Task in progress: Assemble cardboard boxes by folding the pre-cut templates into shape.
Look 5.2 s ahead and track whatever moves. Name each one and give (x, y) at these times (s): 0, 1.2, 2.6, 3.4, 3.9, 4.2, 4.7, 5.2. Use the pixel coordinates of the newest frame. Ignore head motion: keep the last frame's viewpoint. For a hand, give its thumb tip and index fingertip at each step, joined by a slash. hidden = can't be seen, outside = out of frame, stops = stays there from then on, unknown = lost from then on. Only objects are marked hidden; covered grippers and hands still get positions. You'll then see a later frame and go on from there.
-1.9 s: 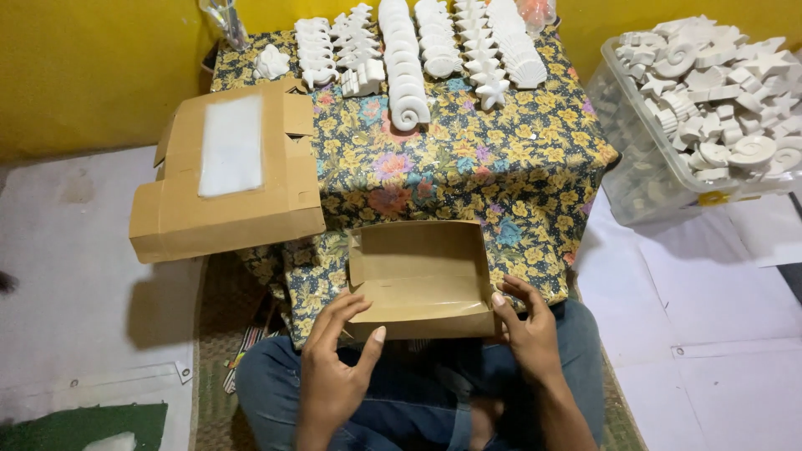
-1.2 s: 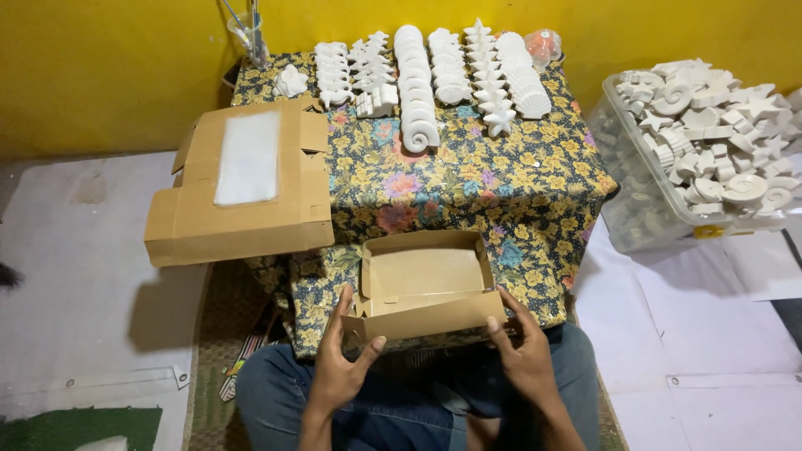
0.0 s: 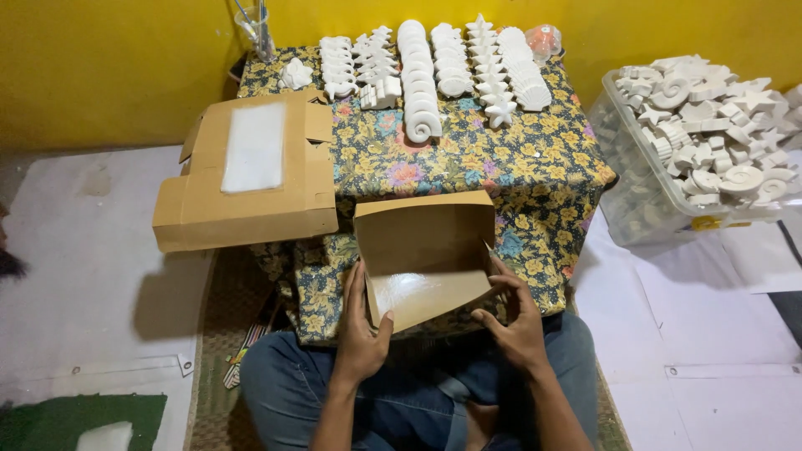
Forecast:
brown cardboard box tray: (425, 261) (437, 264) (449, 263) (452, 261) (459, 259) (460, 260) stops
left hand: (389, 310)/(361, 262) (405, 312)/(396, 301) (409, 322)/(401, 308) (421, 325)/(408, 315) (424, 323)/(415, 314) (422, 323)/(414, 315) (425, 321)/(419, 309) (422, 319)/(416, 305)
right hand: (474, 310)/(488, 281) (402, 361)/(421, 341) (425, 336)/(421, 327) (422, 330)/(423, 324) (425, 324)/(428, 320) (428, 323)/(431, 319) (432, 319)/(437, 315) (429, 327)/(433, 312)

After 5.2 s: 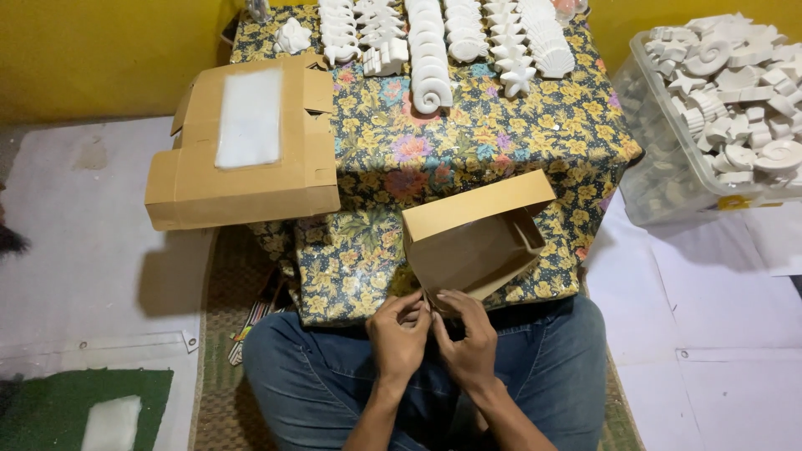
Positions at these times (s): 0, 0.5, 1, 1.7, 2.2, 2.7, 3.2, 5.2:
brown cardboard box tray: (475, 238) (474, 241) (471, 244) (484, 239) (480, 233) (481, 232) (482, 219) (500, 249)
left hand: (429, 304)/(423, 289) (431, 306)/(414, 278) (427, 306)/(414, 284) (432, 301)/(424, 277) (434, 301)/(420, 280) (435, 300)/(422, 274) (408, 291)/(390, 264) (420, 291)/(414, 276)
right hand: (436, 312)/(440, 297) (437, 312)/(436, 310) (434, 312)/(432, 308) (439, 309)/(435, 306) (438, 308)/(434, 298) (438, 301)/(443, 283) (450, 306)/(457, 287) (443, 283)/(453, 271)

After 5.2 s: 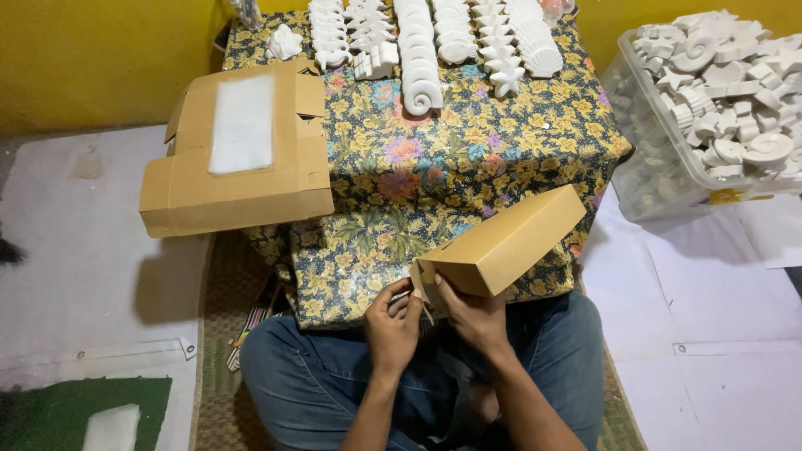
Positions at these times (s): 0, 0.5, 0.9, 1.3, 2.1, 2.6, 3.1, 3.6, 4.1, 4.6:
brown cardboard box tray: (495, 251) (492, 246) (492, 243) (494, 241) (495, 234) (492, 232) (490, 233) (492, 238) (502, 240) (502, 241)
left hand: (417, 293)/(410, 279) (411, 299)/(406, 278) (415, 298)/(408, 272) (413, 297)/(407, 271) (426, 291)/(415, 265) (426, 289)/(415, 268) (428, 288)/(420, 276) (424, 290)/(414, 269) (426, 286)/(420, 263) (428, 286)/(424, 264)
right hand: (439, 286)/(449, 273) (427, 269)/(452, 265) (433, 270)/(456, 260) (434, 273)/(461, 243) (429, 279)/(461, 241) (442, 283)/(459, 243) (426, 270)/(450, 237) (425, 270)/(453, 230) (428, 270)/(452, 239) (435, 275)/(448, 266)

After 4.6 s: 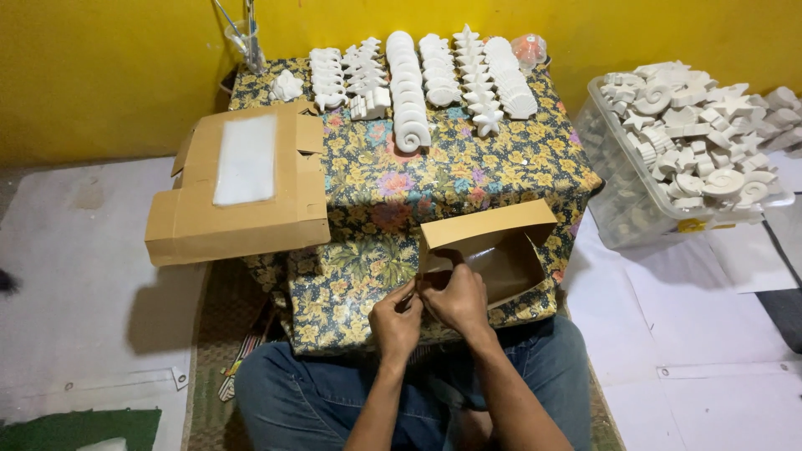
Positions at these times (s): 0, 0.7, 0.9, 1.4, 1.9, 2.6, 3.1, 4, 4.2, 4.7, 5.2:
right hand: (426, 286)/(438, 278) (425, 276)/(443, 266) (414, 273)/(436, 257) (427, 273)/(434, 258) (432, 277)/(440, 276) (434, 280)/(443, 285) (429, 277)/(442, 288) (433, 273)/(444, 286) stops

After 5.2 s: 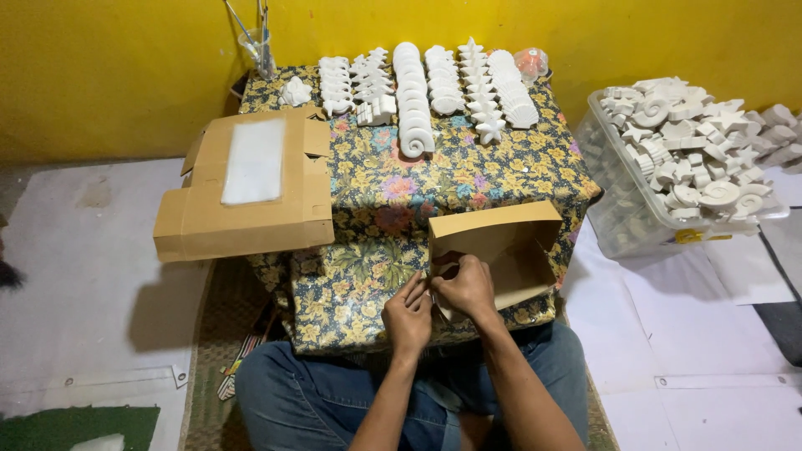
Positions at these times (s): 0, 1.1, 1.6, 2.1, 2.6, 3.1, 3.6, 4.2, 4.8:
brown cardboard box tray: (494, 257) (489, 255) (489, 257) (490, 257) (494, 263) (498, 265) (497, 265) (498, 271) (500, 277)
left hand: (429, 295)/(419, 270) (435, 296)/(416, 274) (439, 307)/(417, 280) (443, 302)/(429, 293) (438, 307)/(438, 293) (448, 313)/(447, 298) (450, 312)/(445, 291) (443, 308)/(437, 292) (444, 310)/(438, 288)
right hand: (436, 278)/(448, 284) (432, 277)/(442, 274) (435, 284)/(439, 278) (439, 281)/(444, 278) (435, 301)/(460, 305) (460, 306)/(470, 302) (450, 298)/(452, 293) (467, 306)/(475, 307) (473, 315)/(475, 308)

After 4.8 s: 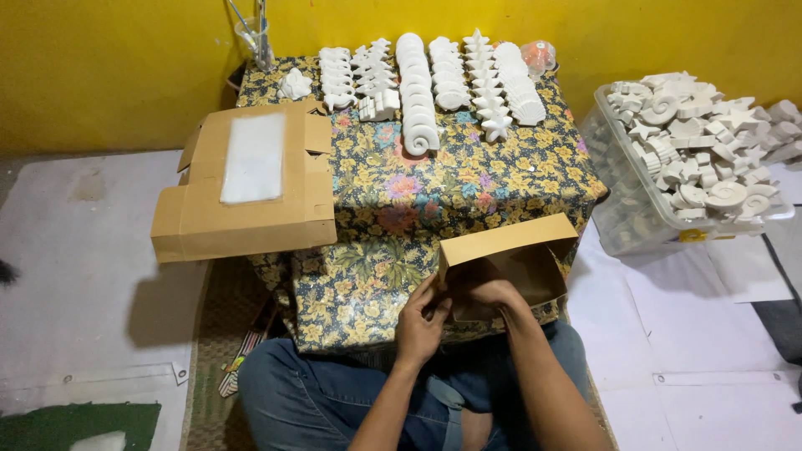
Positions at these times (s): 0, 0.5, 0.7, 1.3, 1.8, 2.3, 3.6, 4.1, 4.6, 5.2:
brown cardboard box tray: (505, 268) (507, 265) (510, 268) (509, 267) (458, 267) (461, 278) (466, 300) (469, 323) (489, 275) (493, 255)
left hand: (450, 301)/(444, 279) (446, 305)/(445, 282) (448, 296)/(431, 266) (443, 269)/(437, 240) (397, 259)/(389, 234) (384, 265)/(393, 250) (378, 274)/(386, 264) (402, 271)/(426, 274) (435, 291)/(413, 263) (440, 314)/(411, 268)
right hand: (475, 306)/(478, 298) (450, 294)/(470, 299) (464, 293)/(478, 284) (563, 267)/(572, 238) (528, 265)/(529, 248) (519, 260)/(507, 256) (546, 291)/(534, 286) (542, 278)/(517, 273) (565, 243)/(547, 233) (570, 233)/(573, 221)

